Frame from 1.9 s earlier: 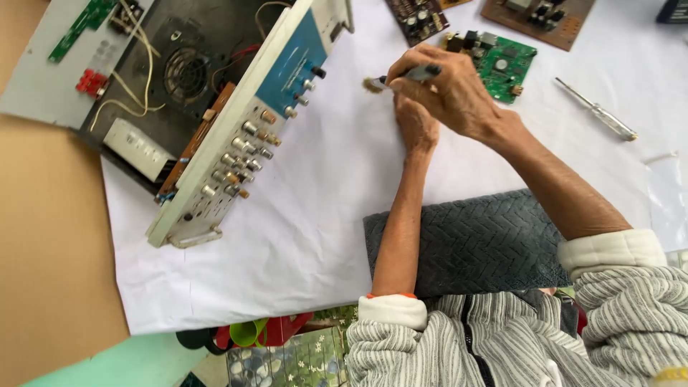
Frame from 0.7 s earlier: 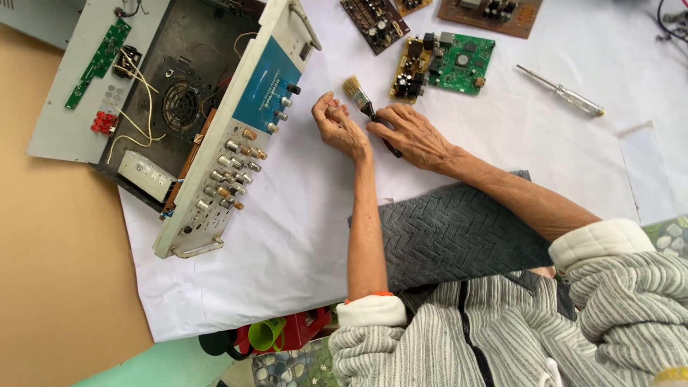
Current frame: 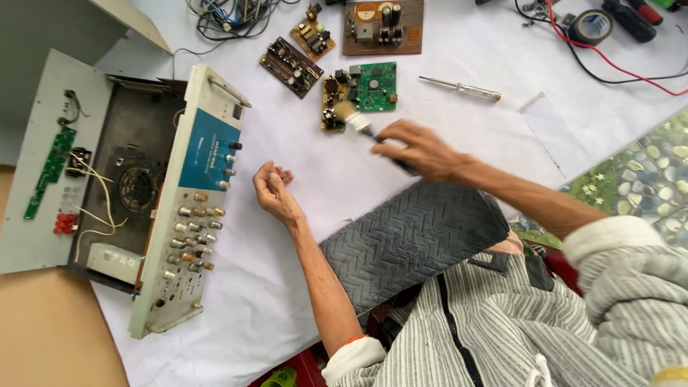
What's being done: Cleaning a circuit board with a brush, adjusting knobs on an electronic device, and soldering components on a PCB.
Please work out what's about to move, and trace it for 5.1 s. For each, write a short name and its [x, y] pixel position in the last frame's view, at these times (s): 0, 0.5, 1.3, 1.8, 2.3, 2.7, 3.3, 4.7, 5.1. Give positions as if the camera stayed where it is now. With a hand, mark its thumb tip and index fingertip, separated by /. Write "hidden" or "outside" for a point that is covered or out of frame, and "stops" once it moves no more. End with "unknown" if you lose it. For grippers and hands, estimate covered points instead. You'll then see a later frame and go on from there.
paintbrush with black handle: [372, 135] [439, 131] [434, 125] stops
left hand: [271, 173]/[270, 164] [279, 172]/[280, 162] [256, 194]/[245, 186] [257, 199]/[240, 194] [254, 196]/[242, 190] [254, 199]/[242, 194] [253, 200]/[241, 193] [183, 310]/[171, 317] [185, 272]/[180, 285]
right hand: [387, 155]/[375, 152] [477, 117]/[425, 119] [239, 150]/[239, 153] [229, 175]/[230, 170] [231, 176]/[234, 170] [232, 176]/[237, 170] [230, 174]/[243, 176] stops

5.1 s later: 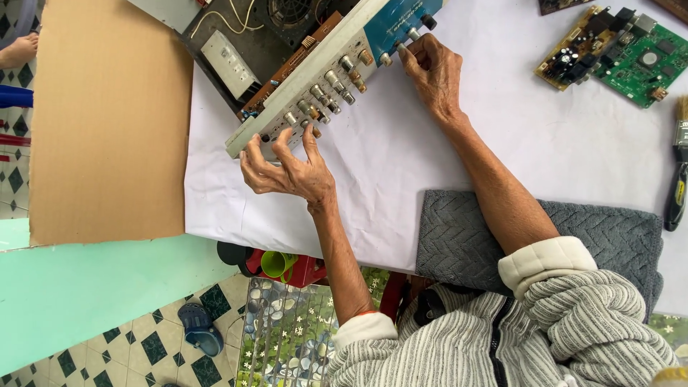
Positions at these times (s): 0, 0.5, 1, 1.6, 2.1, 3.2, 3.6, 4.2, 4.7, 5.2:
left hand: [308, 124]/[291, 133] [295, 114]/[290, 132] [289, 114]/[286, 131] [433, 132]/[430, 125] [437, 75]/[448, 67] [494, 69]/[492, 65] [473, 73]/[474, 67] [494, 51]/[503, 39] stops
right hand: [404, 50]/[409, 61] [404, 51]/[409, 61] [405, 51]/[410, 60] [403, 49]/[410, 61] [466, 3]/[439, 35] [411, 31]/[408, 41] [369, 53]/[377, 65] [362, 58]/[371, 66] [344, 74]/[359, 76] [347, 72]/[362, 75]

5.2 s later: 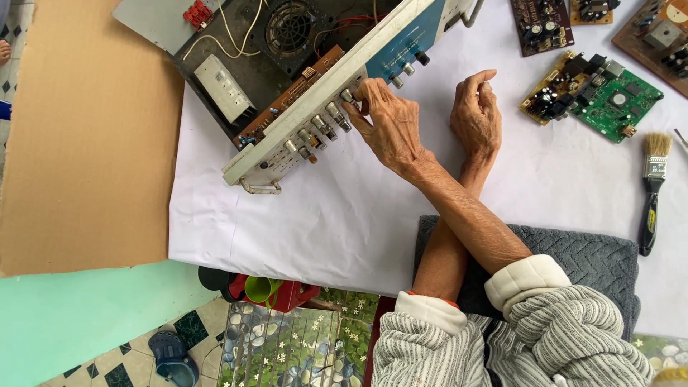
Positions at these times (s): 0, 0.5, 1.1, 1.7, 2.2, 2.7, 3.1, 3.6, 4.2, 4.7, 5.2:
left hand: [482, 89]/[492, 73] [482, 90]/[492, 74] [485, 89]/[495, 74] [473, 88]/[485, 74] [481, 93]/[494, 76] [483, 90]/[494, 74] [484, 92]/[494, 74] [482, 90]/[493, 77] [469, 91]/[478, 77] [484, 82]/[496, 69] [513, 79]/[522, 69]
right hand: [348, 100]/[364, 104] [338, 114]/[348, 103] [338, 107]/[349, 114] [546, 57]/[545, 60] [375, 126]/[377, 128] [356, 116]/[364, 119] [356, 113]/[361, 123] [354, 116]/[360, 129] [421, 108]/[425, 101] [644, 73]/[641, 75] [544, 71]/[570, 55]

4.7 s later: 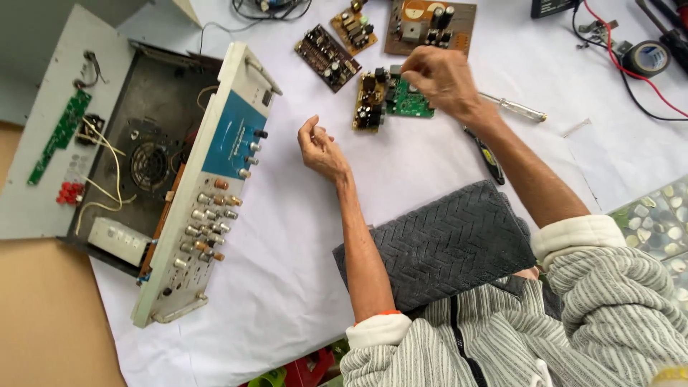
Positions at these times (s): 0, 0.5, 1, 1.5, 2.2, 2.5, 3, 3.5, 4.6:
paintbrush with black handle: [483, 151] [483, 151] [483, 151] [483, 151] [475, 138] [468, 120] [352, 82] [422, 145] [408, 90]
yellow circuit board with black components: [370, 101] [367, 106] [347, 118] [329, 119] [322, 122] stops
left hand: [315, 131]/[317, 119] [327, 122]/[332, 112] [336, 120]/[336, 100] [320, 124]/[324, 106] [305, 130]/[314, 109] [301, 133]/[325, 114] [301, 133]/[316, 112] [298, 135]/[306, 117] [299, 137]/[315, 115]
right hand: [406, 72]/[406, 75] [356, 99]/[366, 80] [335, 106]/[337, 96] [491, 104]/[493, 95] [467, 152]/[470, 124] [475, 125]/[465, 101] [342, 94]/[333, 79] [406, 155]/[407, 158] [389, 86]/[384, 98]

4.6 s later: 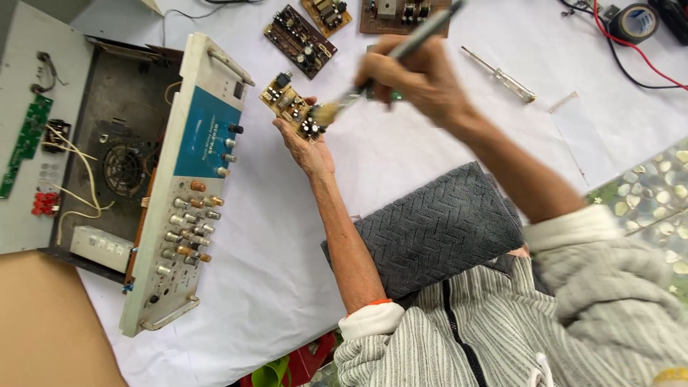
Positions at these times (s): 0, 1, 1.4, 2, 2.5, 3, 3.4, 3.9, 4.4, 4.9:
paintbrush with black handle: [385, 67] [354, 45] [333, 57] [323, 63] [325, 60] [316, 71] [318, 72] [317, 71] [316, 76] [321, 70]
left hand: [275, 122]/[291, 98] [281, 118]/[310, 100] [282, 118]/[304, 96] [281, 119]/[304, 97] [280, 120]/[307, 100] [281, 117]/[305, 99] [280, 119]/[307, 101] [285, 114]/[306, 97] [284, 116]/[298, 96] [284, 116]/[289, 93]
right hand: [364, 63]/[360, 77] [346, 43]/[340, 63] [335, 52]/[333, 71] [319, 64]/[320, 70] [321, 61]/[326, 73] [312, 73]/[318, 79] [318, 72]/[322, 83] [315, 70]/[324, 83] [311, 78]/[320, 92] [319, 66]/[328, 84]

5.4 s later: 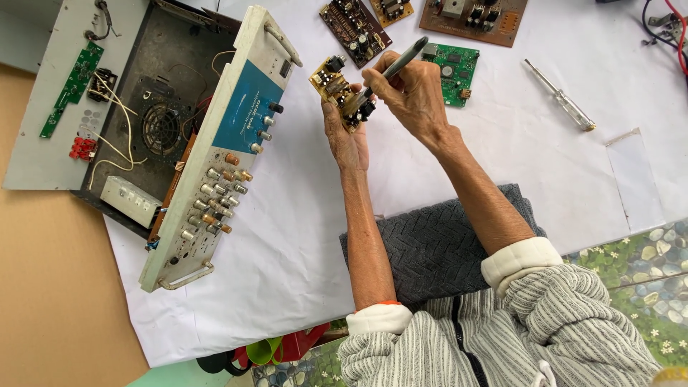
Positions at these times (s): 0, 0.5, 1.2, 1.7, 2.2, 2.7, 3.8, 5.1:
paintbrush with black handle: [385, 76] [401, 63] [407, 60] [409, 60] [396, 65] [401, 55] [385, 59] [386, 67]
yellow circuit board with black components: [341, 94] [337, 96] [343, 90] [338, 88] [337, 88] [341, 86] [353, 88] [356, 87]
left hand: [328, 104]/[336, 81] [328, 108]/[336, 84] [333, 108]/[331, 78] [330, 108]/[320, 82] [329, 108]/[318, 82] [339, 104]/[322, 78] [370, 103]/[334, 74] [371, 100]/[337, 70]
right hand: [365, 69]/[373, 86] [385, 50]/[387, 69] [393, 43]/[389, 67] [397, 44]/[390, 68] [377, 56]/[377, 76] [388, 44]/[385, 60] [376, 58]/[370, 54] [374, 55]/[376, 66]

